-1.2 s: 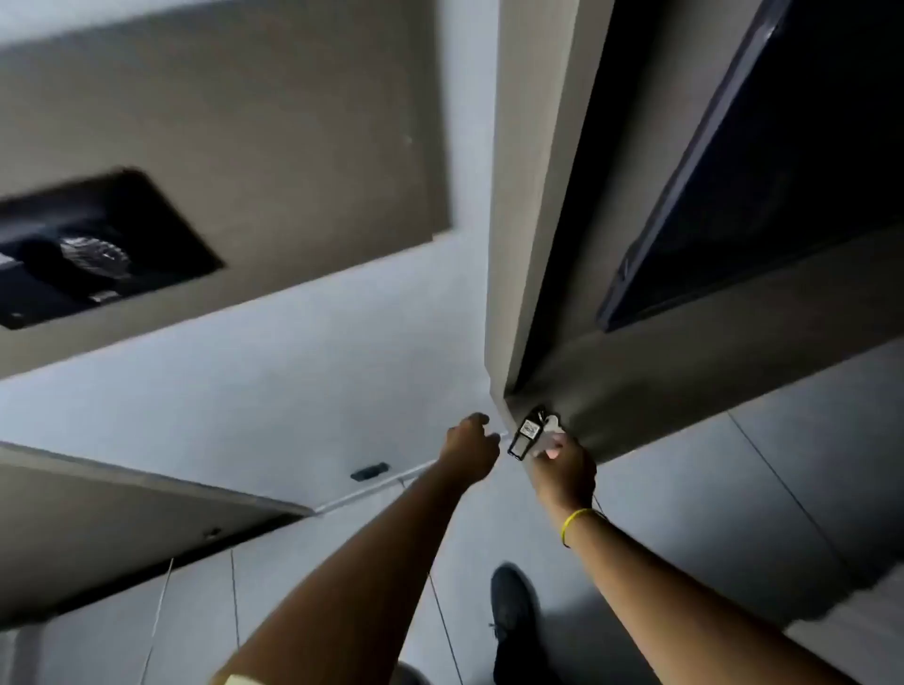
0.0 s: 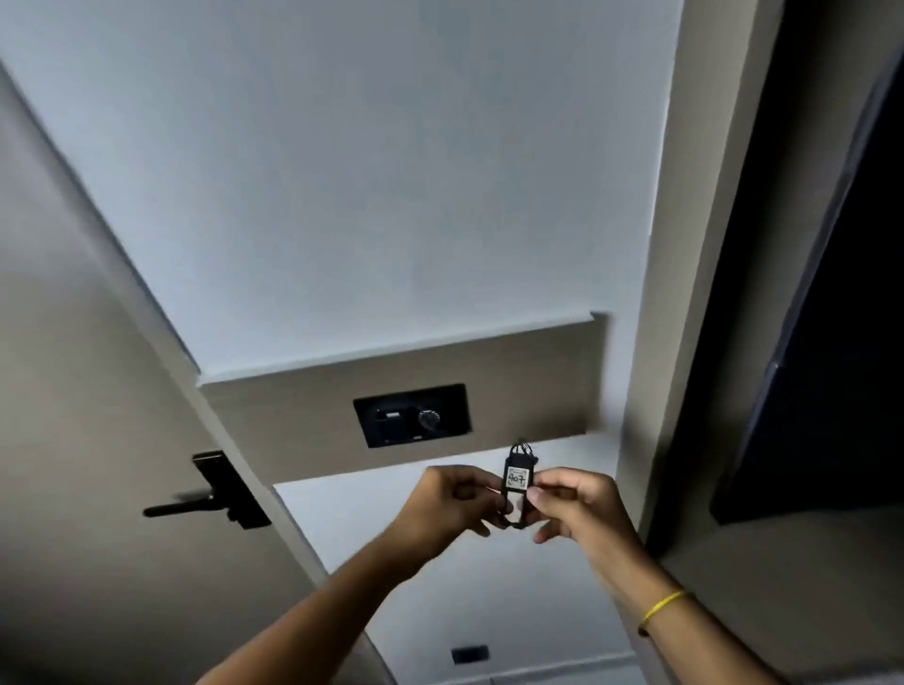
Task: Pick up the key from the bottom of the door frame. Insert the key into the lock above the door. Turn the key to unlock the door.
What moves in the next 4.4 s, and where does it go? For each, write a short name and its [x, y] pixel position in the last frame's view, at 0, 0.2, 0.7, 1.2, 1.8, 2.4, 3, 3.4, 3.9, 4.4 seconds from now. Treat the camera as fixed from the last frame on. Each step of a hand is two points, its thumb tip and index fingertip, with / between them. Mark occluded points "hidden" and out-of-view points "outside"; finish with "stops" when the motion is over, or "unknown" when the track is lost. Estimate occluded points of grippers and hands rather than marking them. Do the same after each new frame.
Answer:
key with black tag and white label: [518, 482] [459, 417] [389, 344] [388, 341] [387, 341] [389, 351] [385, 383] [389, 397] [386, 401] [391, 404]
left hand: [494, 501]/[499, 495] [439, 439]/[442, 432] [370, 354]/[376, 356] [371, 352]/[380, 349] [367, 353]/[376, 351] [372, 363]/[378, 360] [371, 397]/[376, 394] [370, 404]/[378, 404] [368, 400]/[371, 408] [373, 397]/[379, 396]
right hand: [533, 500]/[524, 497] [477, 430]/[471, 430] [408, 355]/[405, 351] [408, 354]/[402, 349] [407, 352]/[401, 348] [412, 361]/[405, 347] [401, 387]/[407, 393] [405, 402]/[419, 411] [411, 411]/[416, 421] [417, 400]/[407, 400]

